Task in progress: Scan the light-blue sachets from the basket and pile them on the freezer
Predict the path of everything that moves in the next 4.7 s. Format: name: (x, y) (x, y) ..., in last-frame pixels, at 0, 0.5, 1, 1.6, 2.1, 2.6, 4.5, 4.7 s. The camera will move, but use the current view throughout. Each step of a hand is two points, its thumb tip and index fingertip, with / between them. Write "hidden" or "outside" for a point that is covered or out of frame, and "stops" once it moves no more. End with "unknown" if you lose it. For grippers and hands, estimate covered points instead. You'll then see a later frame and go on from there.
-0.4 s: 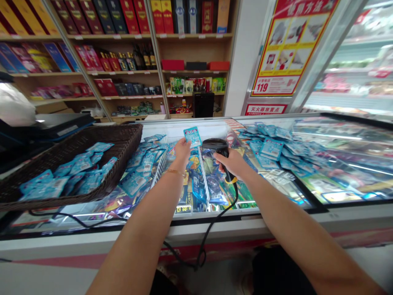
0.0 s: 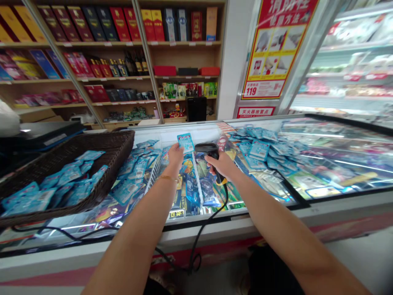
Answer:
black and yellow barcode scanner: (212, 155) (282, 148) (307, 152) (238, 150) (224, 155) (224, 155) (232, 153) (260, 143)
light-blue sachet: (185, 143) (252, 145) hidden hidden hidden hidden hidden hidden
light-blue sachet: hidden hidden hidden hidden (157, 147) (177, 151) (193, 149) (224, 145)
left hand: (185, 148)/(185, 146) (251, 144)/(247, 140) (266, 150)/(270, 151) (182, 150)/(180, 147) (162, 147)/(160, 150) (180, 139)/(180, 145) (192, 147)/(191, 150) (228, 143)/(225, 142)
right hand: (205, 158)/(209, 160) (270, 146)/(273, 150) (291, 150)/(297, 156) (228, 151)/(234, 153) (215, 156)/(220, 158) (215, 157)/(221, 161) (222, 154)/(227, 157) (247, 141)/(252, 146)

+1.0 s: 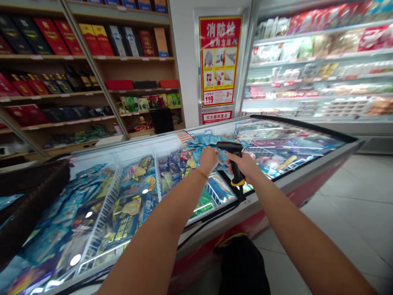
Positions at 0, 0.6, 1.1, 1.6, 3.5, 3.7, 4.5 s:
black and yellow barcode scanner: (235, 155) (182, 163) (171, 170) (170, 170) (176, 167) (196, 154) (211, 151)
light-blue sachet: hidden hidden (100, 175) (126, 174) (146, 167) (176, 158) hidden
left hand: (214, 155)/(218, 155) (134, 171)/(133, 167) (108, 173)/(104, 177) (127, 160)/(129, 167) (145, 166)/(144, 169) (178, 155)/(177, 154) (187, 157)/(189, 154)
right hand: (224, 155)/(228, 159) (173, 165)/(178, 167) (162, 172)/(168, 174) (160, 175)/(169, 176) (166, 170)/(174, 171) (184, 154)/(192, 158) (202, 151)/(207, 154)

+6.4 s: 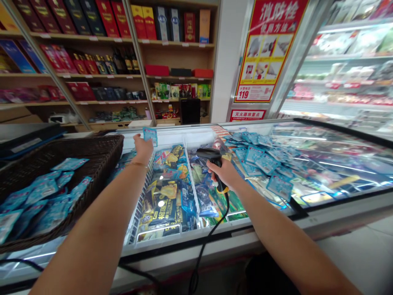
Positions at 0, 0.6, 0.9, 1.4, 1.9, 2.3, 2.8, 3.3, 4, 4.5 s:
black and yellow barcode scanner: (214, 161) (217, 159) (218, 159) (217, 159) (256, 147) (287, 150) (256, 149) (223, 154) (227, 156) (227, 157)
light-blue sachet: hidden (189, 140) (191, 142) (190, 143) (220, 145) (261, 150) hidden hidden hidden hidden
light-blue sachet: hidden (142, 148) (142, 148) (142, 148) (142, 148) (142, 148) (142, 148) (143, 148) (172, 148) (195, 152)
right hand: (204, 163)/(211, 165) (208, 164)/(213, 165) (209, 164)/(215, 167) (209, 163)/(215, 167) (243, 145)/(248, 151) (273, 146)/(277, 152) (243, 147)/(249, 152) (213, 155)/(219, 157) (218, 158)/(223, 159) (216, 159)/(220, 159)

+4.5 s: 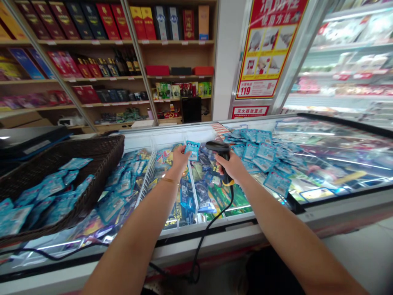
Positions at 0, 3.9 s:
left hand: (192, 150)/(188, 146) (166, 143)/(166, 146)

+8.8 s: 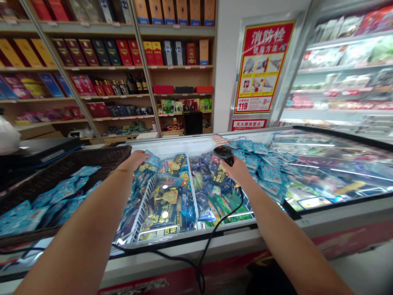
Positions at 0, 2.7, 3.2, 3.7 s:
black and yellow barcode scanner: (226, 157) (285, 159) (231, 156) (215, 160)
light-blue sachet: (151, 158) (253, 161) hidden hidden
left hand: (153, 155)/(147, 154) (256, 155)/(248, 157) (184, 160)/(181, 158) (152, 195)/(140, 185)
right hand: (221, 161)/(224, 161) (275, 155)/(279, 160) (223, 154)/(227, 159) (206, 157)/(211, 162)

